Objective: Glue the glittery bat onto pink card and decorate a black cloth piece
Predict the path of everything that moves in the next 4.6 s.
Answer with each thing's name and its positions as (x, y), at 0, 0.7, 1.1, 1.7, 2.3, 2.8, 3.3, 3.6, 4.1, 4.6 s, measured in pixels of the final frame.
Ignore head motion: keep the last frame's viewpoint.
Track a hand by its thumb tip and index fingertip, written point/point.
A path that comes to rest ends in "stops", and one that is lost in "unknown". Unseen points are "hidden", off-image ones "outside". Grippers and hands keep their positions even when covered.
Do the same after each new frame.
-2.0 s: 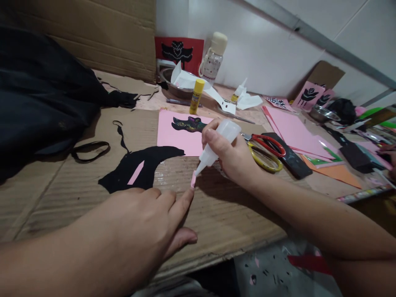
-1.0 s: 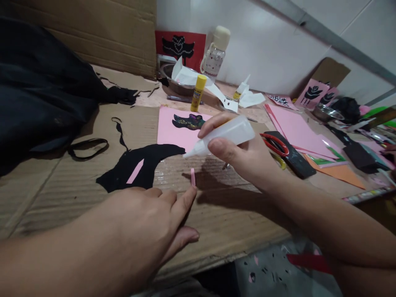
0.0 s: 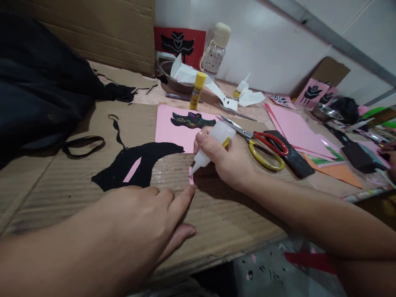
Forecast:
translucent squeeze glue bottle: (214, 144) (209, 147) (209, 148) (209, 147) (215, 143) (222, 143) (216, 145) (213, 148) (210, 149) (210, 152)
left hand: (187, 224)/(191, 190) (185, 223)/(191, 190) (185, 220)/(190, 190) (183, 219)/(190, 191) (183, 218)/(190, 192) (182, 219)/(190, 191) (182, 216)/(189, 189) (184, 217)/(190, 191) stops
right hand: (188, 130)/(202, 153) (184, 136)/(201, 156) (183, 137)/(201, 157) (181, 137)/(201, 157) (190, 131)/(201, 152) (190, 141)/(212, 137) (189, 134)/(202, 156) (182, 141)/(203, 157) (180, 145)/(201, 158) (175, 153)/(199, 163)

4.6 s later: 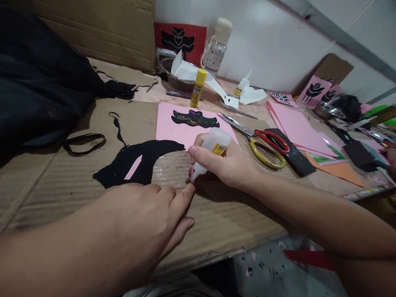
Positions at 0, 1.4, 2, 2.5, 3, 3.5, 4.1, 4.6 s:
translucent squeeze glue bottle: (211, 149) (216, 145) (223, 138) (216, 139) (214, 140) (211, 143) (213, 143) (212, 149)
right hand: (176, 150)/(200, 160) (180, 140)/(204, 154) (191, 129)/(209, 147) (184, 130)/(203, 148) (186, 128)/(201, 147) (181, 133)/(203, 152) (179, 139)/(204, 152) (176, 151)/(200, 160)

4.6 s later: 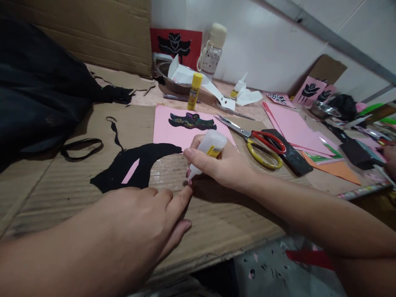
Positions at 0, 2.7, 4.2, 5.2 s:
translucent squeeze glue bottle: (207, 152) (218, 157) (216, 95) hidden
left hand: (179, 214)/(189, 194) (171, 183)/(176, 191) (165, 182)/(177, 187) (175, 187)/(179, 186)
right hand: (172, 155)/(197, 163) (179, 186)/(200, 170) (220, 109)/(212, 91) (144, 109)/(141, 109)

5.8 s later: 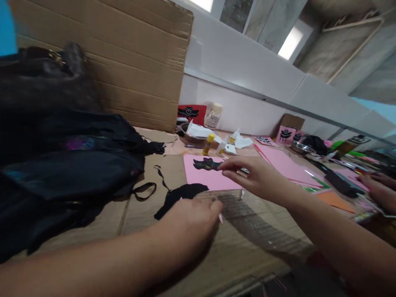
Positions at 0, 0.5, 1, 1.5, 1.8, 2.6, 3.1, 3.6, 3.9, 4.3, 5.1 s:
small pink paper strip: (221, 218) (221, 218) (221, 218) (221, 218) (221, 218) (221, 218) (219, 212) (219, 201) (219, 194) (218, 189) (208, 205)
black cloth piece with pink stripe: (178, 196) (178, 196) (178, 196) (178, 196) (178, 196) (178, 196) (178, 196) (178, 196) (180, 205) (184, 202) (215, 206)
metal tweezers: (241, 195) (238, 193) (224, 180) (222, 186) (221, 188) (227, 216) (225, 219) (236, 196) (230, 190) (228, 185) (214, 199)
left hand: (211, 218)/(215, 218) (210, 208)/(210, 215) (210, 210)/(205, 217) (211, 209)/(207, 215) (213, 210)/(207, 215) (214, 211)/(210, 216) (213, 212)/(209, 217) (203, 212)/(202, 190) (191, 225)/(193, 188) outside/(207, 242) (227, 265)/(215, 237)
right hand: (222, 172)/(217, 173) (245, 193)/(238, 192) (231, 181)/(223, 185) (229, 180)/(234, 184) (230, 188)/(224, 190) (244, 212)/(236, 215) (244, 218)/(233, 221) (240, 196)/(238, 201) (237, 192)/(234, 195) (234, 187)/(233, 189) (221, 200)/(225, 202)

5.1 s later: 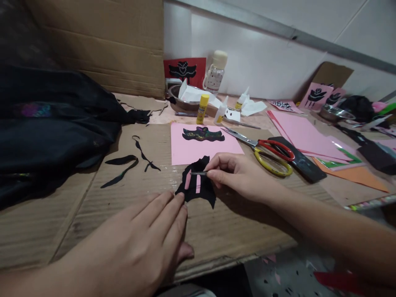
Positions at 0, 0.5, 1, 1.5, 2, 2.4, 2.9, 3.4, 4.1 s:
small pink paper strip: (188, 180) (269, 102) (189, 180) (190, 181) stops
metal tweezers: (203, 173) (282, 108) (203, 174) (203, 176) (211, 181) (202, 191) (200, 197) (199, 199) (202, 190)
left hand: (193, 248)/(190, 214) (196, 245)/(190, 220) (191, 241)/(188, 219) (198, 232)/(192, 213) (202, 231)/(192, 215) (200, 228)/(193, 213) (199, 231)/(192, 210) (198, 240)/(192, 216) (158, 148)/(155, 132)
right hand: (203, 175)/(208, 178) (273, 110)/(278, 118) (205, 176)/(209, 178) (206, 176)/(208, 182) (215, 170)/(210, 171) (203, 189)/(190, 179) (206, 194)/(190, 186) stops

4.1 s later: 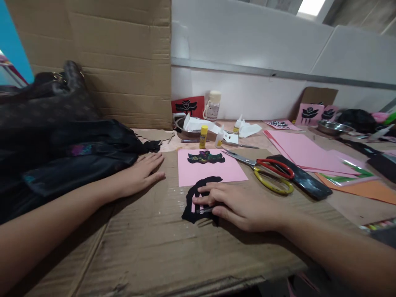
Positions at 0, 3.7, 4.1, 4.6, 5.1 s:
metal tweezers: (206, 210) (208, 184) (212, 176) (228, 162) (228, 165)
left hand: (167, 173)/(164, 159) (194, 125)/(195, 124) (184, 117)/(181, 124) (190, 195)/(195, 201) (193, 205)/(194, 204)
right hand: (208, 211)/(194, 206) (212, 187)/(206, 191) (214, 179)/(209, 182) (226, 163)/(228, 167) (207, 220)/(197, 200)

